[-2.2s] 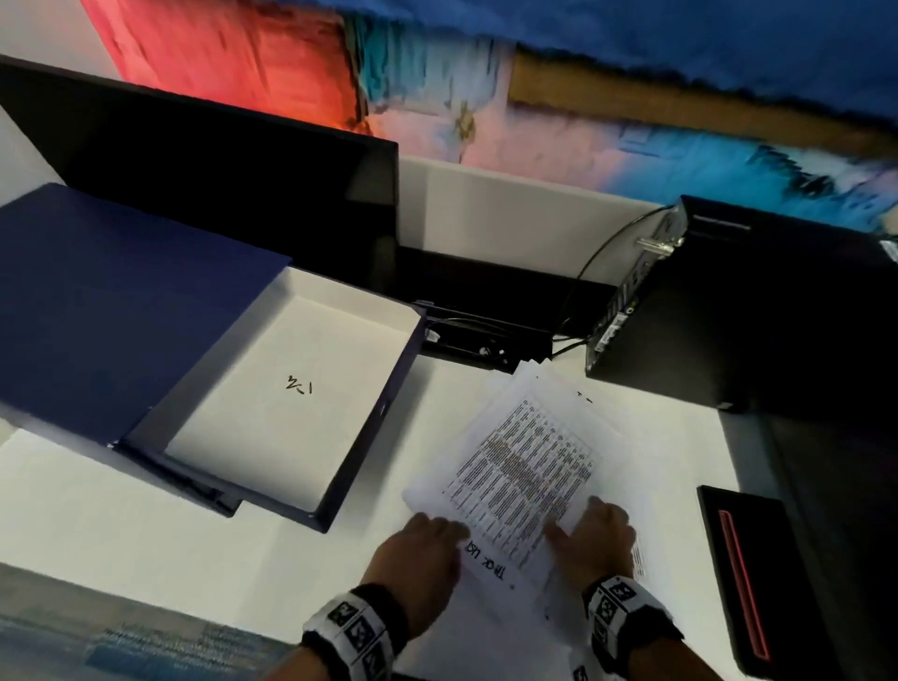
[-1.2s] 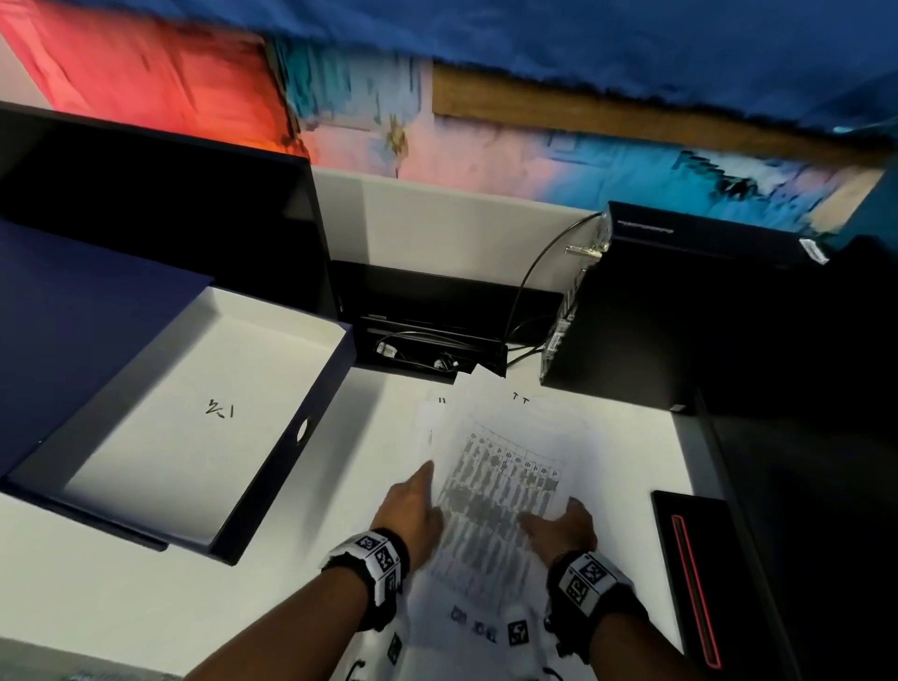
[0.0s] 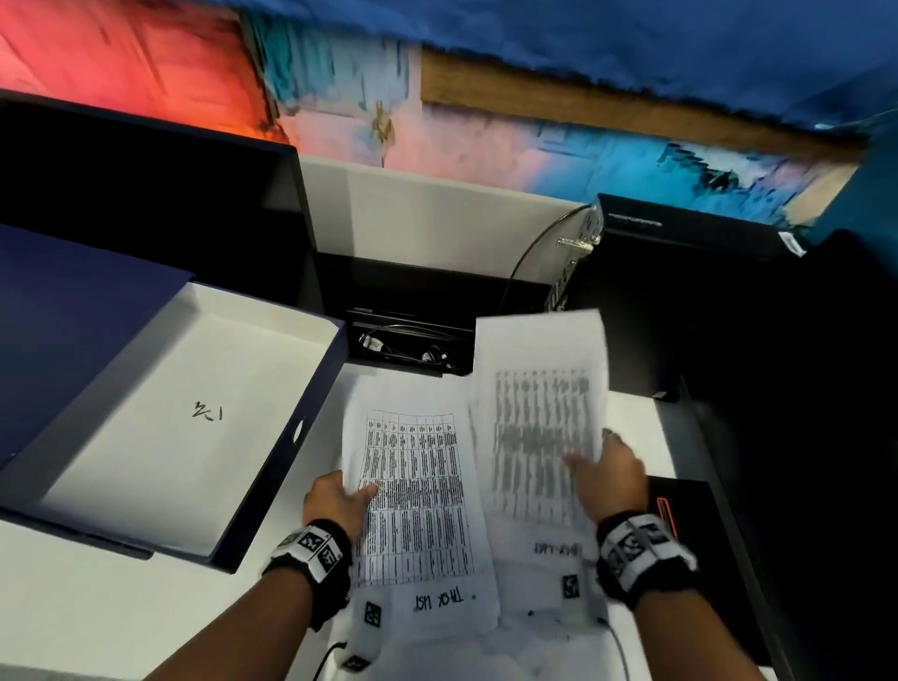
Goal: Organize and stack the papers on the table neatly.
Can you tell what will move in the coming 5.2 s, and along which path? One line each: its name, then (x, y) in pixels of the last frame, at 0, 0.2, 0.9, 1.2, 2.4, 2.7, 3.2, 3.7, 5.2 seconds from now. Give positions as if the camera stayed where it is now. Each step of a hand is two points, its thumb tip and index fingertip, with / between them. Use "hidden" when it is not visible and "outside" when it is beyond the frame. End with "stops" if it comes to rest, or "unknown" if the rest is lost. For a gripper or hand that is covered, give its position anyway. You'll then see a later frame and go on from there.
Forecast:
stack of printed papers: (414, 494) (421, 499) (430, 485) (417, 484) (456, 500) (425, 496) (401, 499) (409, 498) (502, 397)
task list paper sheets: (542, 438) (581, 362) hidden hidden hidden hidden hidden hidden hidden
HR paper sheets: hidden hidden hidden hidden hidden (545, 477) (531, 475) (611, 358) hidden
left hand: (378, 483)/(361, 493) (385, 482)/(367, 491) (378, 487)/(364, 477) (366, 487)/(344, 472) (399, 465)/(374, 463) (367, 483)/(356, 461) (347, 488)/(332, 471) (356, 482)/(344, 469) (416, 411)/(414, 404)
right hand: (569, 453)/(591, 439) (612, 382)/(626, 371) (509, 488)/(581, 479) (509, 505)/(586, 491) (520, 489)/(534, 454) (536, 509)/(586, 504) (552, 485)/(577, 477) (685, 350)/(697, 339) (547, 409)/(575, 398)

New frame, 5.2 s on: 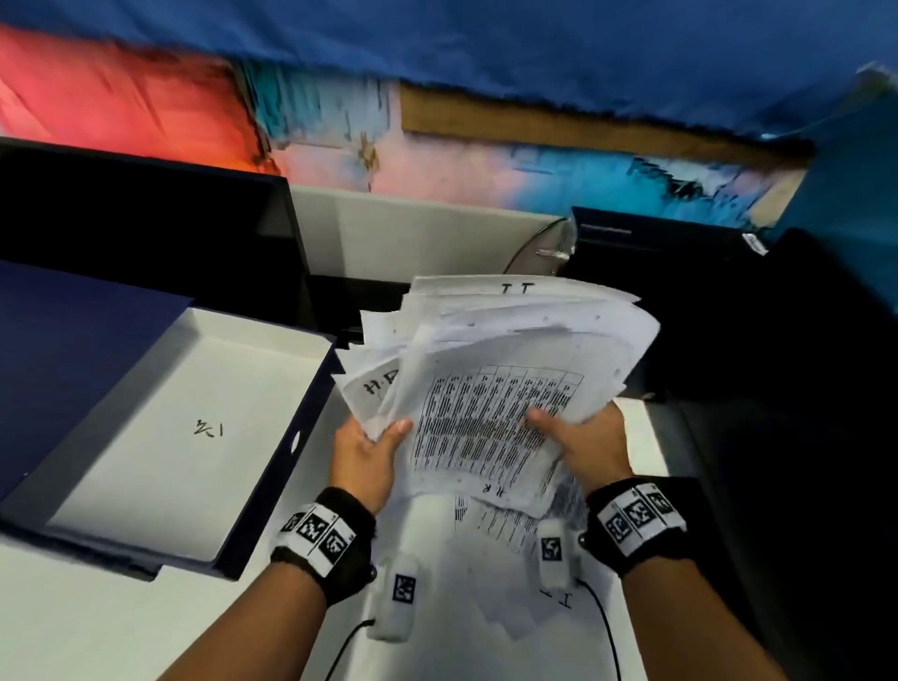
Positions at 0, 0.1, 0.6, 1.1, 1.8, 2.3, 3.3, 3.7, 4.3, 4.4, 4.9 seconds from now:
stack of printed papers: (488, 400) (500, 385) (492, 414) (489, 400) (440, 396) (435, 414) (462, 499) (438, 489) (508, 372) (496, 383) (496, 411)
left hand: (407, 419)/(406, 412) (415, 411)/(411, 403) (445, 405)/(421, 371) (430, 415)/(425, 412) (375, 395)/(359, 387) (376, 411)/(364, 405) (361, 463)/(357, 480) (387, 475)/(364, 479) (421, 395)/(414, 362) (427, 399)/(397, 363) (436, 365)/(427, 342)
right hand: (532, 409)/(557, 398) (542, 401)/(567, 382) (536, 406)/(560, 388) (539, 456)/(582, 447) (529, 499)/(567, 438) (534, 512)/(548, 507) (536, 487)/(544, 456) (492, 494)/(509, 458) (559, 396)/(571, 383) (547, 407)/(568, 389) (572, 355)/(604, 320)

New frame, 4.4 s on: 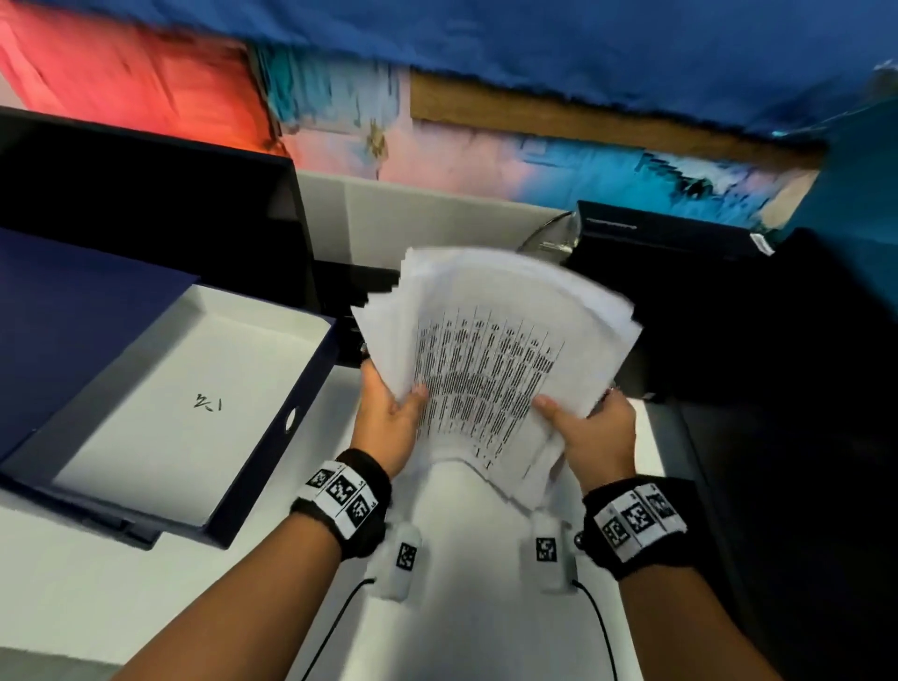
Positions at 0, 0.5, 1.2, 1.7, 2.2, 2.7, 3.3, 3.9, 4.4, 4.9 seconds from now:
stack of printed papers: (491, 372) (488, 398) (488, 404) (484, 401) (495, 410) (488, 402) (494, 396) (490, 408) (497, 405) (497, 405)
left hand: (423, 385)/(394, 348) (431, 350)/(424, 328) (418, 300)/(428, 308) (451, 356)/(407, 300) (448, 371)/(435, 335) (438, 352)/(432, 331) (451, 363)/(437, 334) (464, 379)/(438, 347) (460, 367)/(449, 341) (461, 329)/(442, 317)
right hand: (541, 398)/(563, 381) (566, 345)/(600, 312) (558, 359)/(581, 331) (570, 355)/(587, 328) (606, 365)/(601, 362) (569, 381)/(612, 352) (554, 394)/(575, 385) (598, 345)/(597, 345) (560, 369)/(611, 343) (561, 367)/(583, 359)

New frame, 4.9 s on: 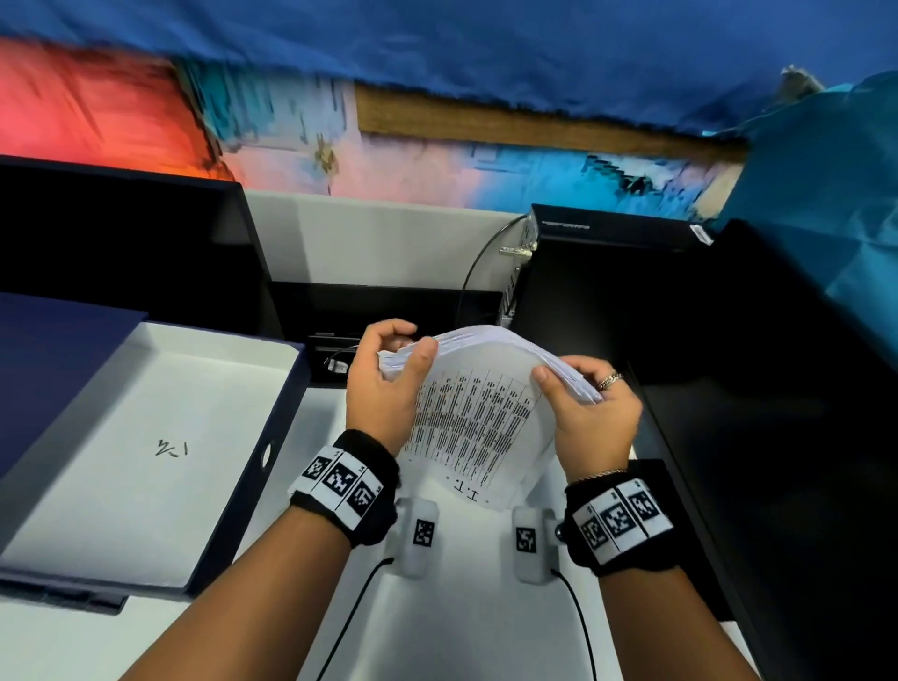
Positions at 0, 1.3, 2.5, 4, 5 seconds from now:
stack of printed papers: (480, 416) (534, 360) (479, 432) (487, 415) (491, 422)
left hand: (438, 344)/(416, 333) (416, 325)/(408, 313) (409, 387)/(413, 377) (441, 420)/(428, 393) (458, 369)/(437, 366)
right hand: (537, 372)/(557, 362) (602, 394)/(622, 384) (561, 433)/(562, 419) (520, 423)/(539, 410) (546, 389)/(561, 384)

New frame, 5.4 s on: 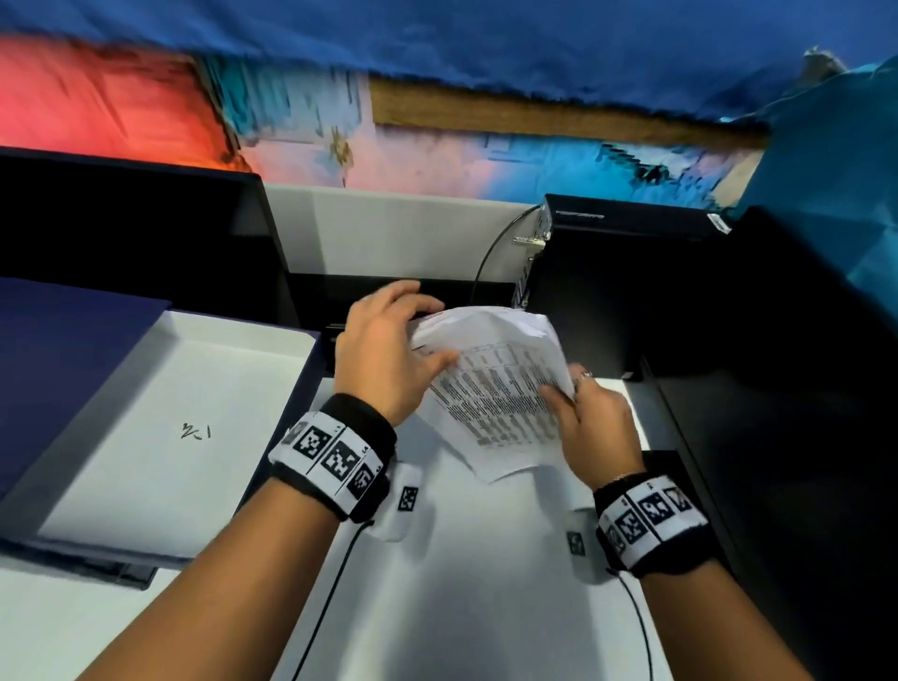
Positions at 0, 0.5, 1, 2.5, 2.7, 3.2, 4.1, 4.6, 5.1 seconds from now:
stack of printed papers: (494, 393) (506, 387) (494, 418) (480, 506) (485, 488) (503, 430) (498, 434) (480, 510) (476, 508)
left hand: (458, 353)/(442, 312) (414, 360)/(410, 344) (426, 430)/(418, 426) (405, 482)/(373, 472) (395, 469)/(391, 473) (404, 438)/(397, 425) (407, 421)/(387, 392) (405, 476)/(384, 467) (385, 478)/(376, 476)
right hand: (549, 382)/(551, 382) (605, 405)/(637, 376) (552, 459)/(561, 466) (567, 506)/(590, 491) (569, 494)/(575, 478) (584, 473)/(600, 465) (587, 459)/(619, 424) (555, 497)/(571, 486) (556, 506)/(556, 495)

